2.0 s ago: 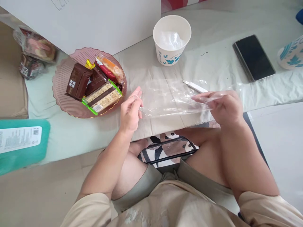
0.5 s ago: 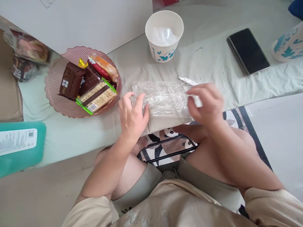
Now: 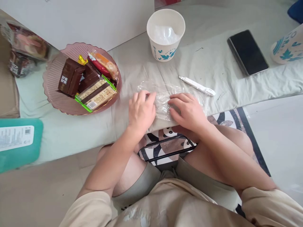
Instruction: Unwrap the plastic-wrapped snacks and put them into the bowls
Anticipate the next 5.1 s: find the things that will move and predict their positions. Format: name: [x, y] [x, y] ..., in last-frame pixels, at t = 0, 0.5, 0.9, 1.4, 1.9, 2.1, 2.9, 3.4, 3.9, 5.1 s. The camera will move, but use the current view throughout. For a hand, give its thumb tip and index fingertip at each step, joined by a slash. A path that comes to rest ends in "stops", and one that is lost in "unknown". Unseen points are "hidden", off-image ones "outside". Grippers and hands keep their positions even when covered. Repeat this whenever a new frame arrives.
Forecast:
clear plastic wrap sheet: [162, 101] [168, 107] [174, 117] [176, 107] [170, 107] [169, 110] [168, 102] [162, 91] [166, 100] [166, 97]
left hand: [150, 104]/[157, 96] [149, 101]/[158, 88] [156, 109]/[165, 94] [161, 96]/[164, 92] [152, 93]/[153, 92] [149, 93]/[148, 96] [156, 98]/[140, 72] [158, 97]/[158, 92] [146, 91]/[147, 93] [162, 104]/[163, 103]
right hand: [172, 108]/[167, 105] [173, 95]/[171, 80] [168, 102]/[162, 90] [176, 86]/[183, 87] [174, 88]/[179, 91] [171, 92]/[175, 89] [173, 93]/[182, 70] [173, 92]/[178, 88] [184, 86]/[182, 92] [170, 98]/[168, 99]

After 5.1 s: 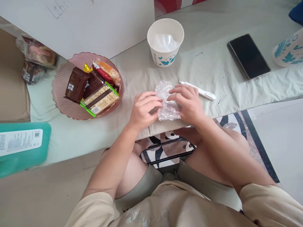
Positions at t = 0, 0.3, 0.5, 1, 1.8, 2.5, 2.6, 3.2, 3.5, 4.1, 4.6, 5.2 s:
clear plastic wrap sheet: [166, 102] [162, 104] [162, 101] [162, 103] [165, 103] [165, 105] [164, 105] [169, 93] [155, 84] [174, 22] [169, 46] [164, 45]
left hand: [162, 109]/[163, 108] [160, 116]/[162, 108] [160, 116]/[160, 113] [162, 108]/[159, 97] [161, 106]/[161, 92] [157, 110]/[164, 92] [159, 110]/[159, 88] [172, 98]/[166, 97] [159, 89]/[153, 91] [160, 47]/[166, 38] [159, 50]/[164, 49] [167, 12]/[173, 18]
right hand: [170, 103]/[168, 103] [166, 114]/[164, 114] [166, 110]/[164, 111] [168, 104]/[164, 98] [173, 101]/[171, 92] [171, 107]/[164, 94] [172, 108]/[163, 97] [171, 95]/[179, 95] [183, 75]/[186, 73] [178, 84]/[179, 83] [177, 84]/[178, 84] [166, 85]/[166, 84]

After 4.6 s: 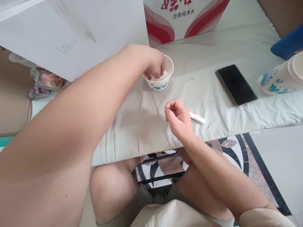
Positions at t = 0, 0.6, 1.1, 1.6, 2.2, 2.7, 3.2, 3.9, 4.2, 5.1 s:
clear plastic wrap sheet: [49, 79] [49, 79] [49, 79] [30, 90] [35, 84] [151, 112] [155, 109] [139, 107] [155, 126] [146, 106]
pink and orange snack packets: [50, 80] [50, 80] [50, 80] [31, 90] [39, 84] [151, 113] [155, 109] [138, 107] [153, 123] [145, 106]
white utility knife: [196, 117] [196, 117] [196, 117] [196, 117] [196, 117] [196, 117] [196, 117] [182, 109] [164, 118] [176, 112]
left hand: [153, 76]/[157, 76] [154, 55]/[161, 57] outside/[13, 139] [22, 137]/[28, 145] [38, 138]/[45, 144] [97, 146]/[101, 156] [150, 117]/[145, 106] [136, 113]/[125, 102] [153, 130]/[153, 115] [146, 118]/[132, 99]
right hand: [165, 111]/[166, 111] [155, 112]/[155, 111] [128, 122]/[128, 121] [19, 99]/[5, 97] [39, 92]/[25, 88] [133, 124]/[144, 109] [150, 124]/[157, 109] [177, 109]/[179, 108] [152, 123]/[157, 113] [172, 104]/[168, 108]

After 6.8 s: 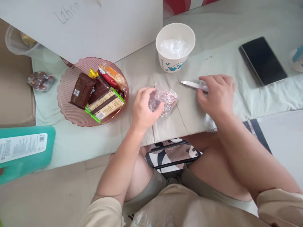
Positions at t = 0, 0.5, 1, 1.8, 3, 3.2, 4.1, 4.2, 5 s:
clear plastic wrap sheet: [162, 102] [170, 105] [168, 103] [172, 108] [174, 112] [171, 116] [170, 113] [168, 117] [171, 116]
pink and orange snack packets: [162, 102] [173, 105] [173, 103] [174, 105] [172, 106] [172, 107] hidden hidden [101, 107]
left hand: [162, 102]/[156, 93] [153, 96]/[154, 97] [153, 96]/[153, 99] [156, 115]/[155, 116] [179, 131]/[180, 112] [163, 112]/[160, 98] [153, 110]/[155, 95] [154, 110]/[155, 96] [156, 113]/[156, 94]

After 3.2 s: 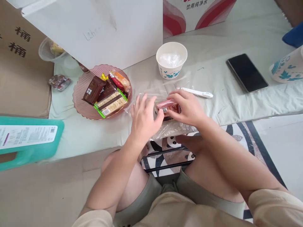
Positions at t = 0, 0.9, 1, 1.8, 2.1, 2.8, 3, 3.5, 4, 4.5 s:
clear plastic wrap sheet: [167, 115] [167, 114] [165, 117] [167, 116] [170, 112] [181, 115] [181, 115] [184, 118] [183, 120] [188, 98]
pink and orange snack packets: [168, 108] hidden hidden [108, 104] stops
left hand: [159, 110]/[158, 99] [152, 110]/[154, 97] [153, 110]/[155, 98] [155, 113]/[155, 97] [156, 112]/[159, 95] [153, 98]/[151, 101] [151, 99]/[146, 101] [152, 93]/[146, 90] [157, 100]/[152, 90] [157, 101]/[144, 83]

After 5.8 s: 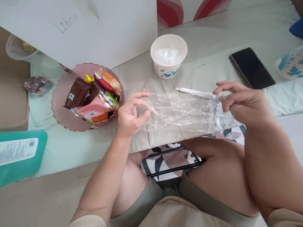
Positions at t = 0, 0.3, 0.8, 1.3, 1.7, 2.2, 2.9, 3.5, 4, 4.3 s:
clear plastic wrap sheet: [185, 112] [177, 112] [175, 116] [177, 114] [178, 126] [174, 135] [179, 108] [171, 108] [177, 125] [175, 120]
left hand: [153, 111]/[148, 109] [143, 119]/[146, 123] [139, 112]/[146, 111] [146, 115]/[152, 109] [151, 113]/[147, 106] [156, 121]/[150, 97] [174, 117]/[176, 109] [165, 115]/[167, 113] [155, 107]/[156, 109] [149, 108]/[153, 111]
right hand: [221, 104]/[224, 114] [219, 114]/[211, 121] [213, 130]/[210, 133] [193, 108]/[189, 96] [194, 127]/[184, 107] [172, 136]/[178, 129] [183, 109]/[199, 111] [181, 109]/[188, 111] [187, 103]/[193, 113] [192, 95]/[187, 99]

